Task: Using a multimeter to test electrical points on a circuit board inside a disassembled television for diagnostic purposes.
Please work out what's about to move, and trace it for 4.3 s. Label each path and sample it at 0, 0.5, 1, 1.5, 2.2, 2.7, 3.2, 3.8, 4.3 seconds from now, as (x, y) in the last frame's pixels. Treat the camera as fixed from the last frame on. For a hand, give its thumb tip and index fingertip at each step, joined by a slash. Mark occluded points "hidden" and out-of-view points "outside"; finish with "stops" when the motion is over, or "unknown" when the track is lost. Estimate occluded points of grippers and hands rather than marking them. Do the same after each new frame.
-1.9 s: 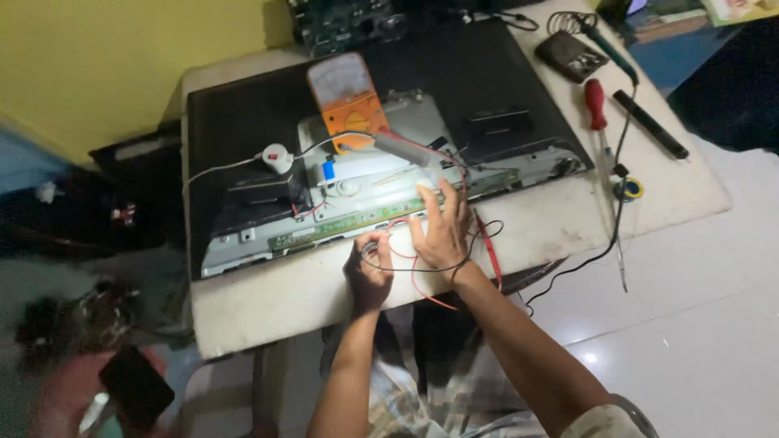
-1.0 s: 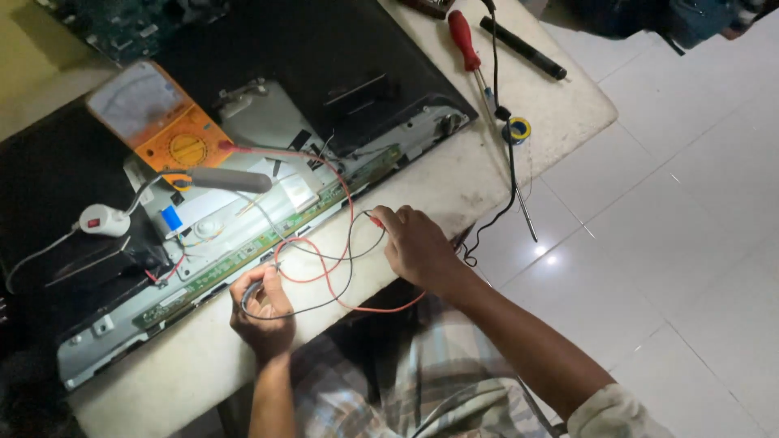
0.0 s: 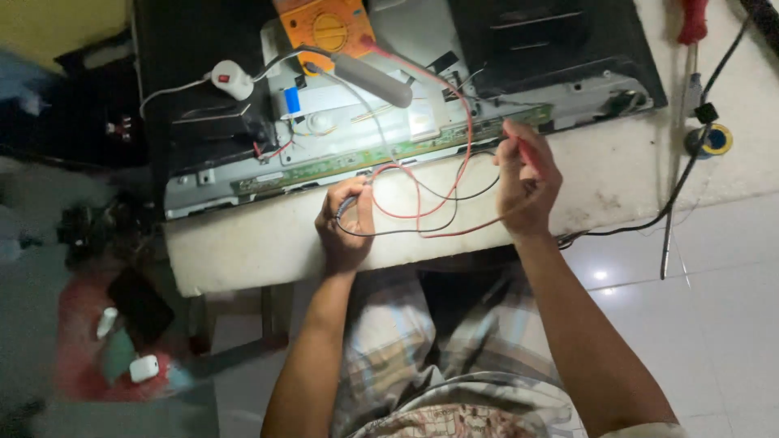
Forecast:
red multimeter probe: (531, 158) (486, 177) (469, 180) stops
black multimeter probe: (351, 201) (385, 191) (370, 176) (371, 170) stops
left hand: (364, 185)/(359, 190) (403, 175)/(395, 175) (386, 161)/(382, 163) (389, 157)/(384, 158) stops
right hand: (508, 142)/(507, 123) (460, 157)/(459, 149) (442, 162)/(446, 161) (445, 166)/(448, 163) (454, 161)/(457, 160) (456, 160)/(457, 160) (455, 162)/(456, 162) (454, 161)/(455, 161) (457, 156)/(458, 145)

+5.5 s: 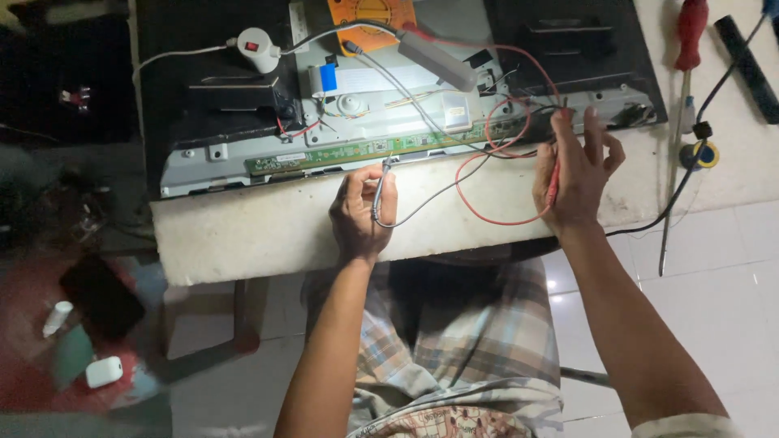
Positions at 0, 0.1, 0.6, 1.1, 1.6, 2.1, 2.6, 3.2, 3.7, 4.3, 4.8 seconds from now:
red multimeter probe: (555, 178) (553, 178) (629, 167) (553, 158) (557, 157) (557, 160) (558, 158) (559, 157) (559, 156) (588, 158) (746, 36)
right hand: (545, 147)/(552, 120) (540, 151)/(543, 126) (593, 134)/(605, 144) (513, 152)/(537, 142) (525, 151)/(541, 139) (526, 148)/(540, 139) (528, 148)/(542, 139) (528, 148)/(543, 137) (529, 146)/(543, 139) (565, 156)/(572, 139) (715, 29)/outside

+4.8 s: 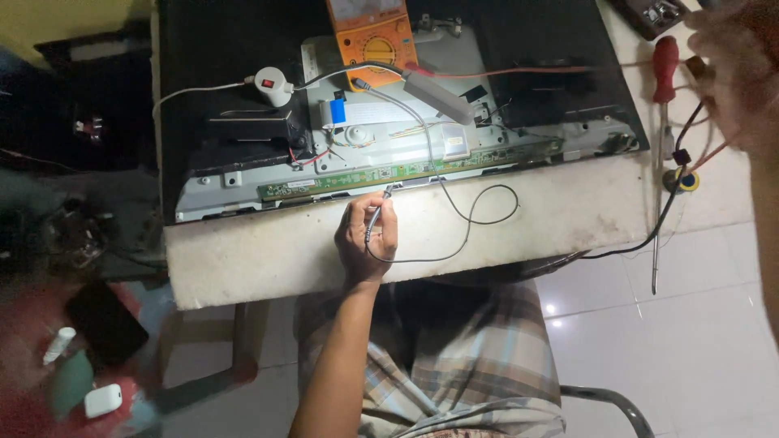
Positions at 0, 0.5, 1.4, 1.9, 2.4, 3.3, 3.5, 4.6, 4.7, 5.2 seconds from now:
red multimeter probe: (710, 75) (571, 130) (561, 204) (653, 40) (530, 201) (568, 187) (535, 194) (519, 195) stops
black multimeter probe: (375, 218) (377, 217) (369, 226) (427, 225) (338, 180) (249, 246) (442, 201) (449, 194) stops
left hand: (384, 205)/(381, 206) (386, 204)/(384, 205) (373, 211)/(373, 208) (445, 230)/(435, 215) (354, 167)/(339, 171) (272, 226)/(251, 233) (455, 204)/(455, 208) (461, 183)/(468, 165) stops
right hand: (682, 69)/(694, 43) (540, 121)/(540, 118) (539, 188)/(543, 218) (657, 5)/(630, 21) (511, 199)/(504, 181) (555, 181)/(546, 162) (520, 181)/(515, 171) (502, 181)/(500, 175) stops

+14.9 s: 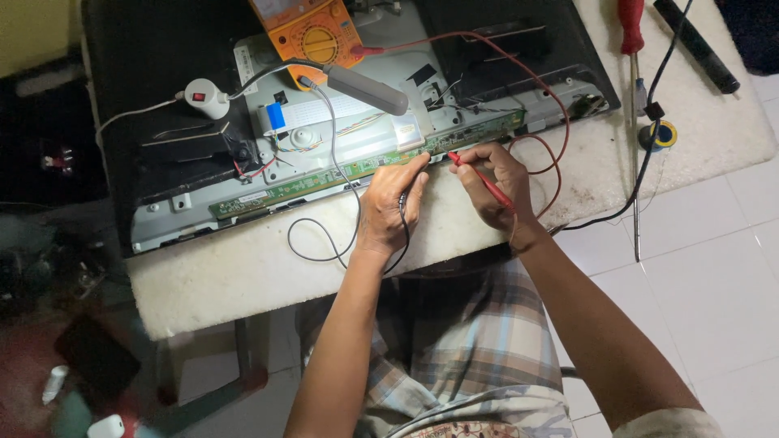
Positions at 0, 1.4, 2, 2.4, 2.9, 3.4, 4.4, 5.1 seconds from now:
red multimeter probe: (482, 181) (483, 182) (482, 181) (482, 182) (482, 182) (483, 183) (489, 181) (526, 138)
black multimeter probe: (408, 189) (408, 189) (408, 190) (408, 189) (409, 189) (409, 190) (410, 191) (421, 205)
left hand: (423, 175)/(428, 157) (423, 175)/(428, 157) (424, 175)/(430, 158) (424, 175)/(430, 158) (424, 175)/(430, 158) (424, 175)/(430, 158) (425, 177)/(429, 160) (436, 188)/(433, 188)
right hand: (459, 168)/(461, 161) (459, 168)/(463, 163) (456, 168)/(460, 162) (456, 169)/(459, 162) (456, 170)/(460, 164) (456, 169)/(459, 164) (464, 165)/(466, 161) (514, 122)/(518, 106)

